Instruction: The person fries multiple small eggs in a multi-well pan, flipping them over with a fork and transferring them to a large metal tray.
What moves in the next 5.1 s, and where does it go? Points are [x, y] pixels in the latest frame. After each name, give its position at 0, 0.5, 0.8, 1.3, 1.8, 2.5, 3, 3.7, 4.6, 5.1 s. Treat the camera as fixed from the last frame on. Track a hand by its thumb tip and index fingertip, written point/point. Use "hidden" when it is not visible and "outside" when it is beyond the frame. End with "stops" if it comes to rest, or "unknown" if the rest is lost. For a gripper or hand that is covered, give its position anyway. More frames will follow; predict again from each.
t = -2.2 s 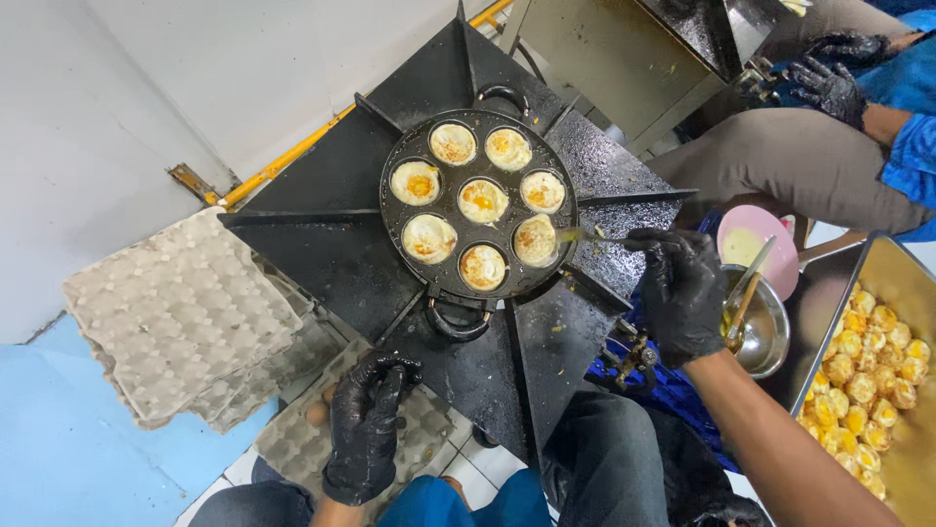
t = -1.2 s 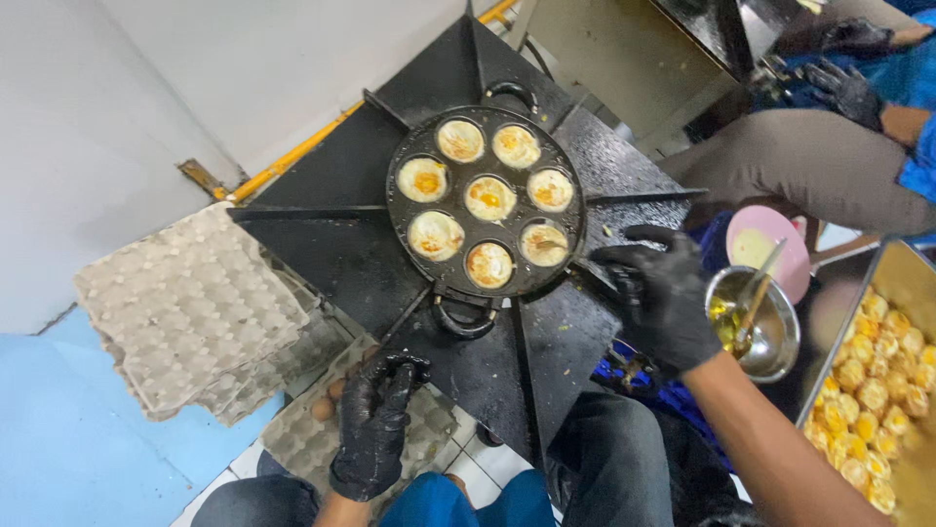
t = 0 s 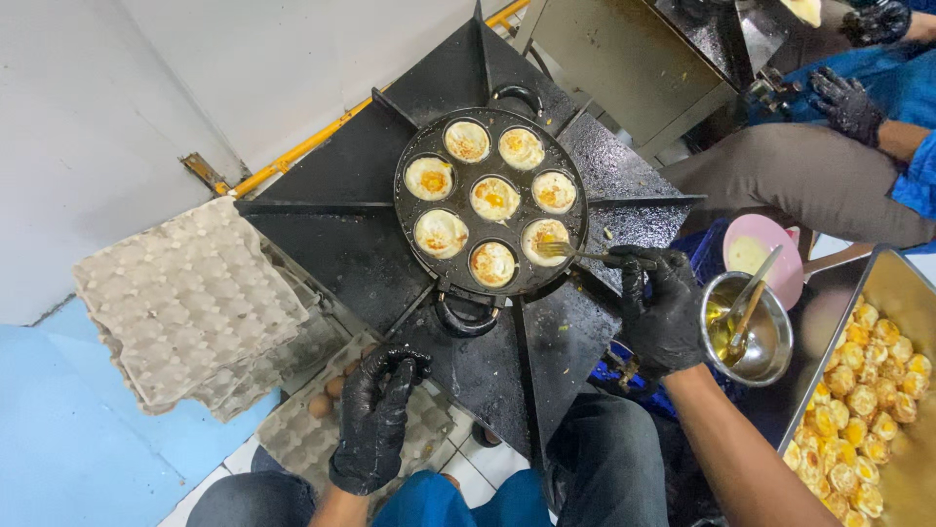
metal fork: [597, 255] [599, 236] [599, 240] [591, 269] [605, 260] [528, 238] [488, 250] [469, 186] [525, 144] [560, 162]
right hand: [628, 265]/[619, 255] [637, 250]/[622, 240] [629, 254]/[616, 241] [622, 282]/[610, 264] [619, 281]/[606, 260] [546, 261]/[533, 246] [509, 275]/[490, 256] [475, 196]/[455, 180] [525, 160]/[512, 144] [576, 166]/[558, 153]

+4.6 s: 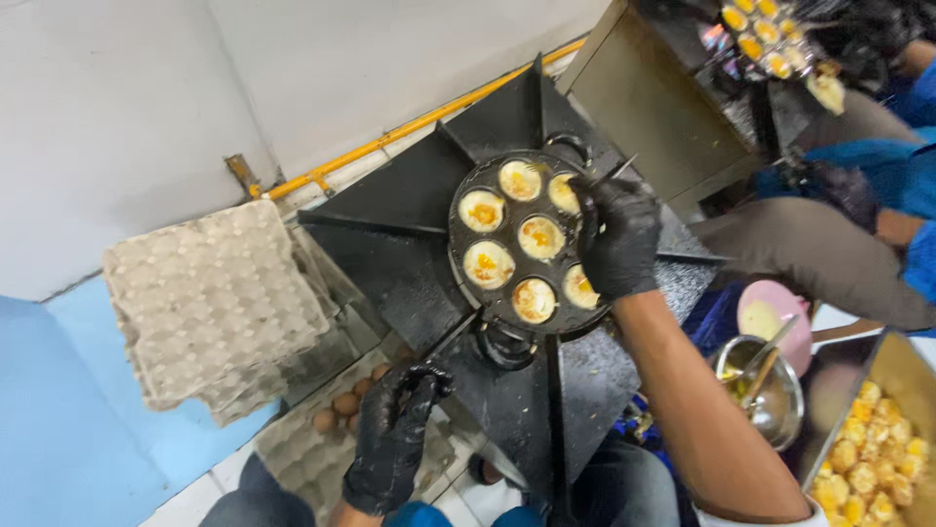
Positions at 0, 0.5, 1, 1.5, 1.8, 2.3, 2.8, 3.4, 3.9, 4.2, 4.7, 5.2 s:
metal fork: [581, 190] [608, 210] [629, 251] [577, 329] [585, 320] [604, 316] [609, 315] [597, 306] [609, 310] [588, 305] [581, 345] [625, 395]
left hand: [429, 384]/[440, 374] [426, 386]/[436, 378] [427, 379]/[441, 371] [429, 384]/[443, 379] [428, 383]/[442, 378] [425, 383]/[439, 378] [423, 384]/[436, 378] [417, 381]/[432, 376] [429, 379]/[441, 369] [434, 380]/[446, 375] [441, 380]/[452, 363] [519, 460]/[524, 449]
right hand: [578, 205]/[568, 188] [623, 216]/[608, 202] [637, 263]/[631, 247] [595, 357]/[581, 335] [611, 337]/[598, 327] [640, 334]/[624, 320] [612, 326]/[611, 314] [632, 318]/[621, 312] [657, 328]/[644, 318] [623, 311]/[618, 307] [588, 362]/[581, 344] [681, 447]/[673, 419]

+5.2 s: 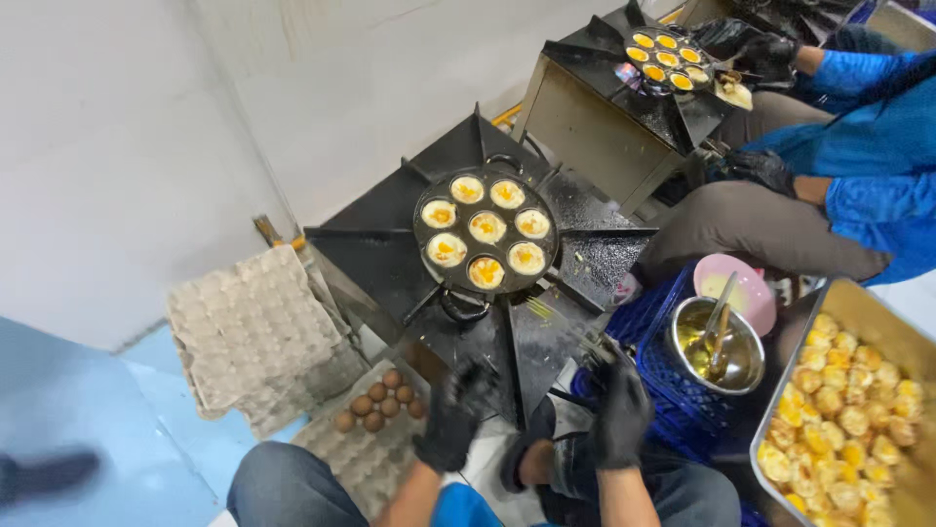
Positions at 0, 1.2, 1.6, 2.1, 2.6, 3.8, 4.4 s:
metal fork: [573, 331] [633, 381] [631, 383] [628, 381] [586, 396] [448, 468] [456, 457]
left hand: [489, 378]/[495, 375] [593, 399]/[599, 402] [582, 399]/[593, 406] [590, 394]/[597, 401] [533, 470]/[543, 466] [466, 486]/[473, 478] [473, 473]/[481, 466]
right hand: [619, 362]/[613, 344] [671, 421]/[662, 416] [669, 421]/[661, 418] [664, 417]/[656, 412] [624, 439]/[614, 433] [483, 507]/[474, 488] [488, 505]/[479, 483]

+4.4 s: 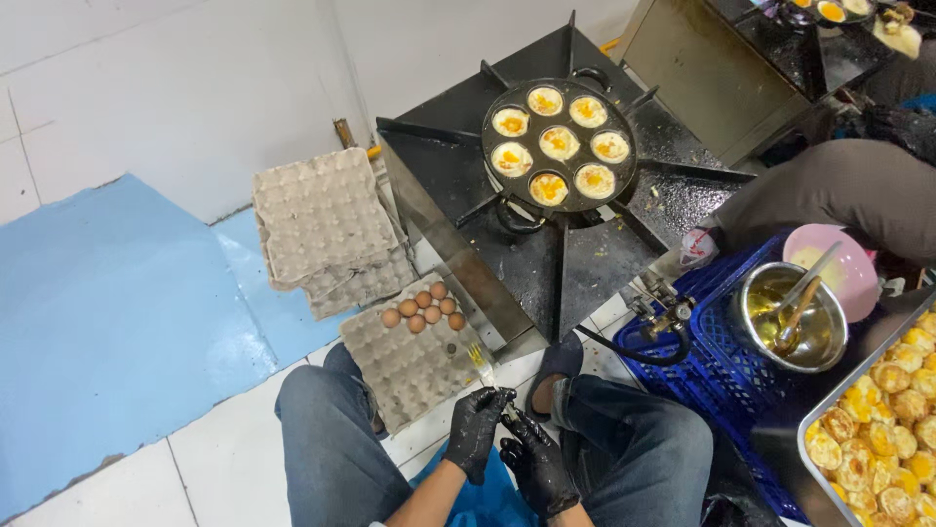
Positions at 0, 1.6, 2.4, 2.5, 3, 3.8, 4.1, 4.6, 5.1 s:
metal fork: [491, 384] [432, 376] [475, 408] [467, 403] [467, 404] [476, 402] [472, 403] [468, 417] [473, 397]
left hand: [506, 400]/[514, 396] [445, 396]/[451, 392] [477, 417]/[486, 411] [470, 416]/[479, 411] [476, 410]/[482, 402] [482, 405]/[488, 396] [487, 403]/[493, 396] [478, 404]/[485, 403] [480, 413]/[488, 407]
right hand: [516, 434]/[511, 414] [460, 417]/[453, 401] [508, 441]/[498, 435] [499, 442]/[488, 434] [499, 427]/[488, 423] [515, 424]/[506, 418] [537, 420]/[526, 415] [533, 416]/[522, 410] [507, 433]/[496, 428]

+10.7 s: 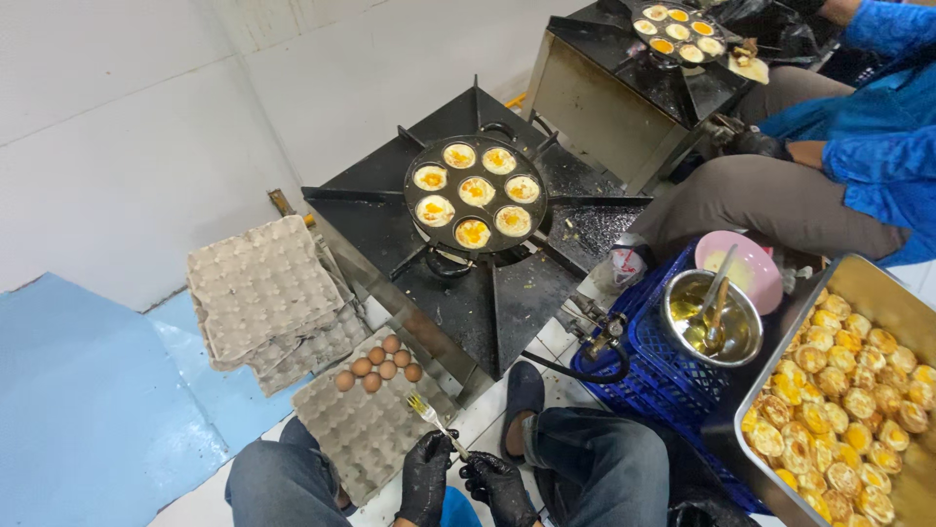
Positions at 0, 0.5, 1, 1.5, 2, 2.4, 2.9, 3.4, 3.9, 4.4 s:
metal fork: [442, 427] [442, 426] [442, 426] [442, 426] [442, 425] [444, 429] [424, 427] [417, 433] stops
left hand: [447, 442]/[454, 434] [448, 442]/[455, 435] [448, 443]/[455, 435] [447, 443]/[456, 437] [450, 442]/[457, 436] [452, 441]/[457, 434] [431, 441]/[439, 437] [423, 445]/[429, 441] stops
right hand: [471, 458]/[462, 452] [474, 457]/[463, 453] [475, 459]/[464, 453] [473, 460]/[464, 456] [478, 459]/[466, 455] [483, 452]/[472, 446] [602, 359]/[590, 353] [599, 346]/[589, 340] [598, 353]/[590, 345] [595, 354]/[591, 343]

